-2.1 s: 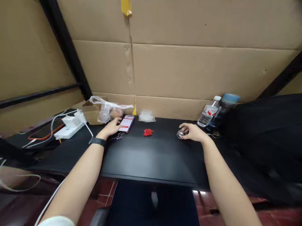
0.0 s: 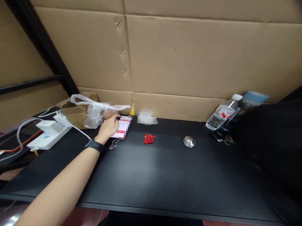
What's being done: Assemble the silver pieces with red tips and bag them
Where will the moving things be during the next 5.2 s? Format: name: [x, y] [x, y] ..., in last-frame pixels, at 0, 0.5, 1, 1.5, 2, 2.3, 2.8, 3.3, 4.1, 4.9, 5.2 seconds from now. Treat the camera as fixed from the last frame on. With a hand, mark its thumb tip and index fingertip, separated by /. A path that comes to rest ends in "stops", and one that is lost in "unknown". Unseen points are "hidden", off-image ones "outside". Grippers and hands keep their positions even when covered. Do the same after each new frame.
silver metal disc: hidden hidden hidden [192, 145] [196, 144] [195, 144] [194, 145] [178, 141] [179, 145] [179, 145] [173, 152]
small red plastic tip: hidden hidden hidden hidden hidden hidden hidden [161, 128] [166, 133] [172, 132] [172, 139]
left hand: [116, 121]/[120, 117] [116, 121]/[118, 118] [138, 134]/[142, 134] [154, 143]/[155, 136] [153, 143]/[154, 139] [155, 139]/[155, 138] [161, 131]/[162, 132] [165, 131]/[164, 130] [165, 134]/[166, 135] [170, 138]/[173, 131] [171, 144]/[171, 137]

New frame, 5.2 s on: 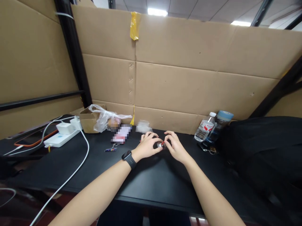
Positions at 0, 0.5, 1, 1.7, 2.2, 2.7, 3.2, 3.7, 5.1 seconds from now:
silver metal disc: hidden hidden [178, 149] [173, 141] [159, 140] [161, 140] [159, 140] [159, 141] [159, 160]
small red plastic tip: hidden hidden hidden [153, 139] [157, 139] [159, 140] [157, 140] [159, 140] [161, 157]
left hand: [162, 148]/[163, 143] [144, 142]/[146, 141] [143, 145]/[144, 147] [154, 141]/[153, 139] [158, 140]/[158, 141] [158, 141]/[158, 141] [158, 141]/[158, 142] [158, 141]/[157, 142] [143, 150]/[146, 149]
right hand: [166, 141]/[165, 144] [165, 146]/[165, 148] [178, 156]/[174, 147] [174, 147]/[171, 138] [157, 146]/[161, 140] [158, 146]/[162, 141] [157, 146]/[161, 140] [161, 142]/[159, 141] [163, 156]/[164, 157]

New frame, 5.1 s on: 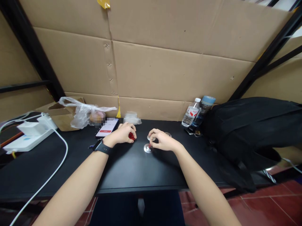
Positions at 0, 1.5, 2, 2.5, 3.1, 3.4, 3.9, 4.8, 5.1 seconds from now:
silver metal disc: [149, 137] [149, 137] [149, 137] [149, 137] [149, 137] [149, 137] [149, 138] [148, 131] [148, 131]
silver metal disc: [168, 134] [146, 130] [147, 129] [148, 131] [150, 132] [146, 134] [145, 133] [147, 129] [147, 131]
left hand: [132, 141]/[135, 140] [146, 130]/[147, 130] [146, 130]/[146, 131] [147, 131]/[147, 131] [148, 136]/[149, 134] [147, 136]/[147, 136] [146, 133]/[147, 134] [147, 129]/[146, 129] [146, 130]/[146, 131]
right hand: [152, 144]/[152, 145] [144, 136]/[148, 128] [145, 135]/[150, 132] [149, 131]/[148, 133] [150, 132]/[150, 134] [150, 134]/[148, 133] [153, 135]/[148, 134] [149, 130]/[151, 130] [149, 131]/[149, 126]

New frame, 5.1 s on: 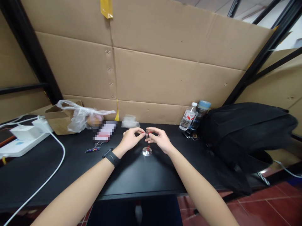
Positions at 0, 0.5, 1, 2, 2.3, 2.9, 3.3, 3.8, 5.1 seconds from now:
silver metal disc: [148, 135] [154, 132] [157, 131] [156, 131] [157, 131] [158, 130] [160, 130] [161, 131] [158, 134]
silver metal disc: [146, 134] [152, 131] [155, 130] [154, 130] [155, 130] [156, 130] [158, 129] [159, 130] [157, 134]
small red plastic tip: [144, 133] [150, 134] [152, 133] [152, 134] [152, 133] [153, 133] [155, 131] hidden hidden
small clear zip bag: hidden hidden hidden hidden hidden hidden [143, 130] [149, 138] [147, 133]
left hand: [145, 134]/[145, 134] [130, 131]/[131, 129] [128, 129]/[130, 127] [128, 128]/[132, 125] [128, 129]/[132, 130] [126, 128]/[130, 125] [140, 134]/[143, 126] [144, 141]/[147, 133] [142, 141]/[147, 137]
right hand: [148, 134]/[147, 129] [152, 135]/[152, 129] [154, 134]/[154, 127] [154, 135]/[154, 128] [154, 134]/[155, 128] [155, 134]/[155, 128] [157, 133]/[157, 126] [158, 135]/[156, 128] [158, 137]/[156, 134]

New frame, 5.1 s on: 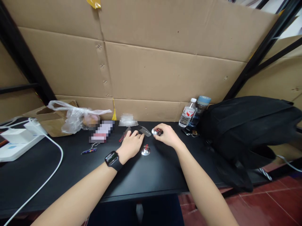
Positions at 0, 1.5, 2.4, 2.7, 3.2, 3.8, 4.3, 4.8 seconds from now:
silver metal disc: [156, 132] [153, 137] [150, 137] [150, 137] [146, 133] [148, 130] [146, 131] [146, 131]
silver metal disc: [155, 132] [151, 137] [149, 137] [149, 137] [145, 133] stops
left hand: [139, 140]/[145, 136] [139, 141]/[147, 138] [135, 142]/[145, 143] [134, 143]/[146, 144] [134, 143]/[147, 144] [135, 137]/[145, 135] [141, 131]/[141, 133] [139, 130]/[143, 128]
right hand: [156, 136]/[154, 132] [152, 140]/[151, 137] [147, 142]/[148, 138] [149, 140]/[147, 138] [146, 136]/[147, 132] [149, 134]/[148, 129] [152, 133]/[151, 133] [152, 131]/[149, 132]

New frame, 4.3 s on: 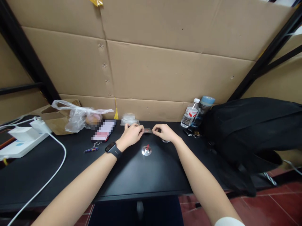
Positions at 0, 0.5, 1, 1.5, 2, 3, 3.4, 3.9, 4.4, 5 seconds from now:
silver metal disc: [148, 131] [147, 131] [147, 130] [149, 130] [149, 129] [144, 123] stops
silver metal disc: [147, 131] [147, 131] [146, 130] [149, 130] [149, 129] [144, 123] stops
small clear zip bag: [148, 131] [147, 131] [147, 130] [149, 130] [148, 129] [144, 123] stops
small clear zip bag: hidden hidden hidden hidden [130, 132] [138, 130] [146, 131] [151, 130] [151, 129] [149, 135]
left hand: [142, 131]/[143, 133] [141, 130]/[144, 128] [142, 130]/[144, 131] [144, 128]/[144, 130] [130, 128]/[128, 126] [134, 126]/[135, 125] [142, 129]/[143, 128] [144, 132]/[145, 133] [145, 132]/[149, 129] [138, 138]/[148, 138]
right hand: [154, 133]/[153, 133] [154, 131]/[150, 131] [150, 131]/[150, 131] [153, 129]/[152, 126] [151, 132]/[149, 128] [154, 130]/[148, 124] [150, 132]/[148, 131] [151, 130]/[155, 131] [151, 129]/[155, 131] [153, 136]/[151, 138]

